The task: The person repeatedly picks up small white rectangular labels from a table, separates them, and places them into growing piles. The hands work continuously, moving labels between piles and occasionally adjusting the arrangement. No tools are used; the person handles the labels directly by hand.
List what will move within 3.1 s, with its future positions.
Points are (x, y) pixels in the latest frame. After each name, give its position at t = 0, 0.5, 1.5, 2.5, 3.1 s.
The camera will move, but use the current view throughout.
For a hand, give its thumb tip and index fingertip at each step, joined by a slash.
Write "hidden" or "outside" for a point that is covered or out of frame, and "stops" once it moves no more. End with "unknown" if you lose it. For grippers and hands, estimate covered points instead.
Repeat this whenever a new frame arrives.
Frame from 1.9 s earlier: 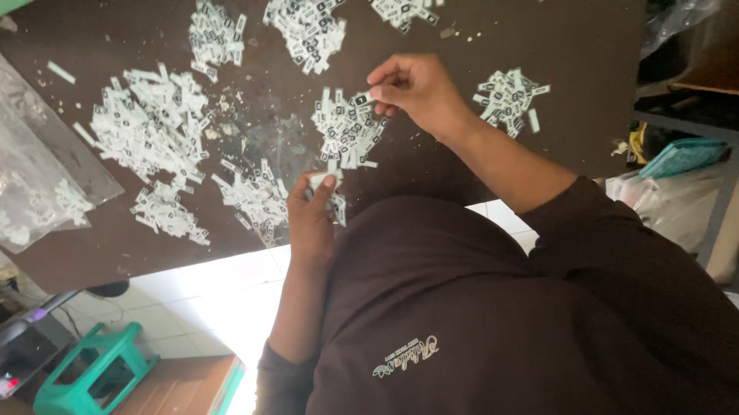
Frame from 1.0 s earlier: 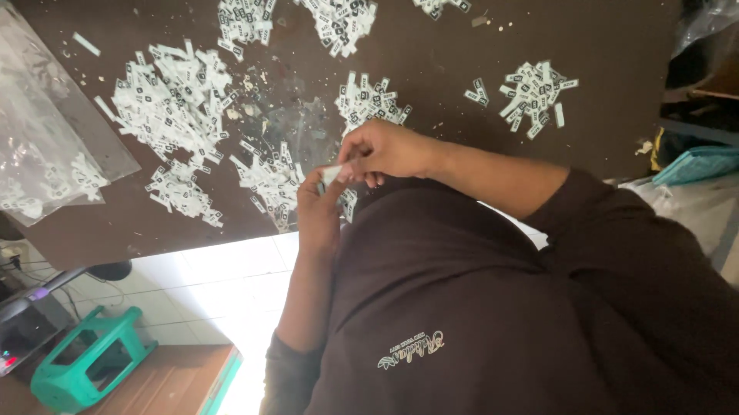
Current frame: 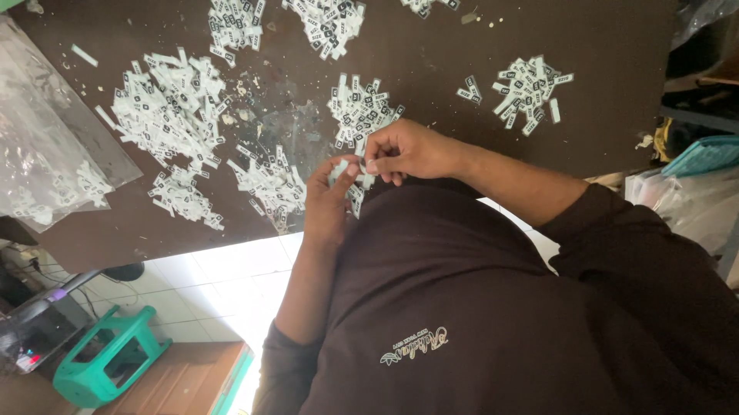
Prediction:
bunch of small white labels: (345, 175) (353, 169) (333, 175) (369, 171) (380, 174)
small white size label: (363, 165) (374, 156) (445, 74) hidden hidden
left hand: (354, 167)/(356, 164) (356, 161)/(359, 159) (332, 166)/(334, 161) (368, 161)/(370, 156) (389, 171)/(394, 160)
right hand: (366, 170)/(372, 172) (382, 151)/(379, 149) (456, 79)/(454, 74) (517, 19)/(517, 15) (419, 170)/(416, 158)

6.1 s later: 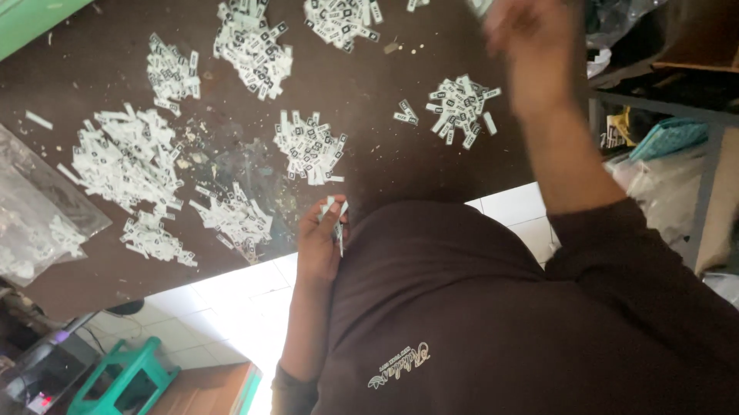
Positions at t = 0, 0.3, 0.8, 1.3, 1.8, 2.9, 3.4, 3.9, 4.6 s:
bunch of small white labels: (335, 216) (331, 217) (324, 220) (323, 218) (313, 224) (336, 214) (305, 214) (251, 249) (241, 247)
small white size label: (479, 7) (401, 201) (423, 185) (418, 174) (424, 153) hidden hidden hidden hidden
small white size label: hidden hidden hidden hidden hidden hidden (314, 206) (269, 242) (260, 248)
left hand: (337, 205)/(342, 200) (331, 208)/(338, 204) (325, 211)/(333, 206) (328, 209)/(337, 204) (317, 215)/(327, 210) (337, 205)/(344, 199) (302, 204)/(309, 199) (254, 240)/(259, 239) (237, 235)/(247, 235)
right hand: (473, 57)/(479, 43) (412, 196)/(409, 191) (431, 186)/(434, 184) (427, 174)/(430, 175) (435, 152)/(438, 153) outside (373, 155)/(368, 149) (272, 238)/(272, 239) (268, 259)/(264, 248)

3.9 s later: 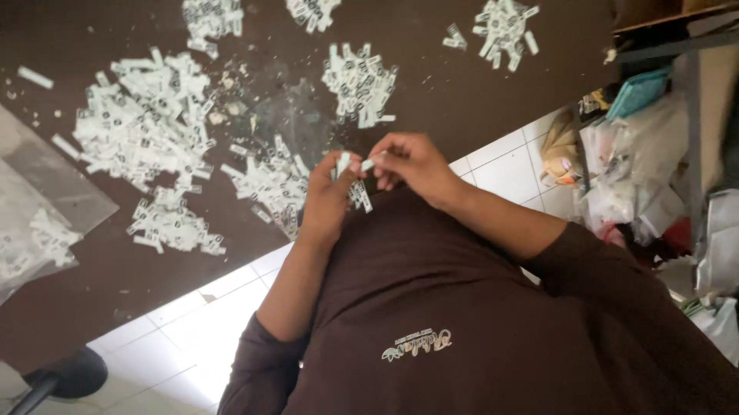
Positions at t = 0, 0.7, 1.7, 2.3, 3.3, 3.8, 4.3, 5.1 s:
bunch of small white labels: (350, 174) (340, 170) (336, 167) (375, 141) (428, 135) (395, 145) (367, 163) (373, 157)
small white size label: (372, 163) (368, 164) (401, 108) hidden hidden hidden hidden hidden
small white size label: hidden hidden hidden hidden (459, 114) outside hidden hidden
left hand: (355, 161)/(359, 161) (340, 152)/(347, 157) (331, 152)/(342, 149) (380, 127)/(381, 123) (438, 120)/(441, 122) (394, 125)/(402, 121) (369, 145)/(371, 137) (371, 133)/(387, 137)
right hand: (378, 157)/(373, 160) (383, 171)/(377, 159) (403, 103)/(400, 101) unknown

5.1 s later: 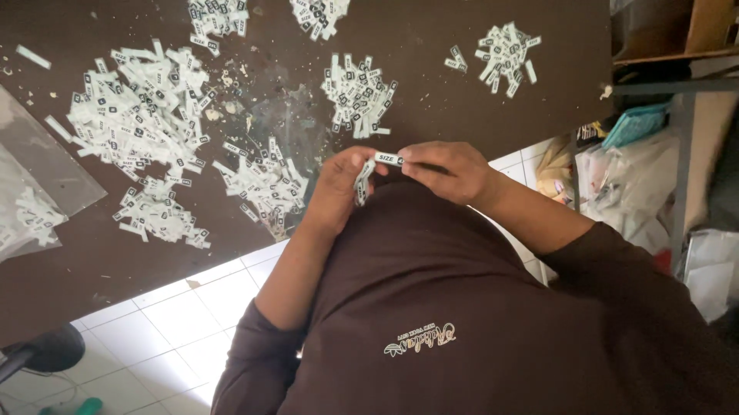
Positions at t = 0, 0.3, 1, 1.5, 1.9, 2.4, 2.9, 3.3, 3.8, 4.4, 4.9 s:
bunch of small white labels: (364, 178) (353, 182) (344, 185) (364, 172) (381, 159) (374, 166) (357, 185) (325, 212) (284, 234) (283, 215) (274, 222)
small white size label: (389, 159) (386, 165) (453, 56) hidden hidden hidden hidden hidden hidden hidden hidden
small white size label: hidden hidden hidden hidden (398, 132) (411, 134) (401, 90) (273, 62) (205, 87) (201, 90) hidden
small white size label: hidden hidden hidden hidden hidden hidden hidden (278, 78) (221, 102) (216, 106) (248, 53)
left hand: (363, 155)/(378, 158) (369, 166)/(372, 171) (347, 178)/(357, 159) (365, 160)/(366, 158) (393, 138)/(392, 142) (376, 144)/(388, 143) (361, 179)/(369, 162) (326, 207)/(329, 187) (284, 231)/(281, 213) (280, 212)/(283, 197) (273, 220)/(274, 203)
right hand: (406, 169)/(409, 167) (400, 182)/(402, 153) (456, 63)/(458, 65) outside (406, 122)/(402, 124) (433, 121)/(431, 127) (416, 95)/(413, 100) (290, 61)/(296, 76) (223, 79)/(236, 92) (222, 86)/(235, 93) (250, 34)/(259, 44)

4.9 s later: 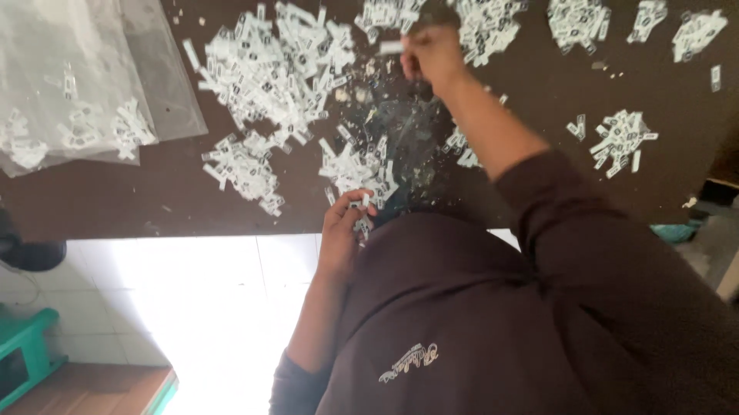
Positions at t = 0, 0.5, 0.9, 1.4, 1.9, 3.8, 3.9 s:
bunch of small white labels: (363, 212) (386, 213) (450, 197) (519, 192) (533, 214) (477, 212) (481, 213)
small white size label: hidden hidden hidden (554, 182) (561, 206) hidden hidden
left hand: (362, 210)/(369, 194) (387, 208)/(396, 193) (468, 192)/(464, 187) (536, 186)/(536, 175) (550, 203)/(549, 199) (482, 208)/(479, 192) (486, 207)/(483, 191)

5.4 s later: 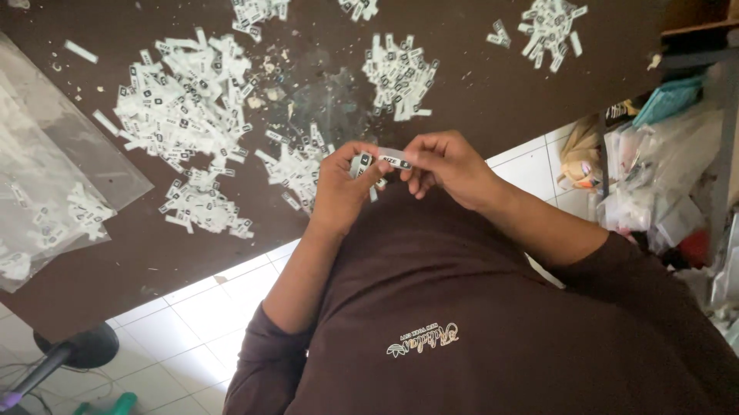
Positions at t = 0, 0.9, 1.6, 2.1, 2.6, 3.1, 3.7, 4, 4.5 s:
bunch of small white labels: (366, 171) (296, 204) (322, 192) (317, 158) (287, 191) (286, 179) (260, 172) (261, 175) (283, 193)
small white size label: hidden hidden hidden hidden (307, 152) (309, 128) hidden hidden hidden
small white size label: hidden hidden hidden hidden (303, 162) (297, 159) (266, 154) (266, 157) (304, 124)
left hand: (385, 163)/(380, 157) (300, 206)/(307, 190) (328, 189)/(331, 180) (329, 146)/(328, 145) (275, 164)/(295, 160) (290, 167)/(298, 168) (261, 160)/(268, 163) (264, 158)/(270, 160) (287, 178)/(294, 174)
right hand: (414, 148)/(405, 160) (479, 10)/(476, 11) unknown

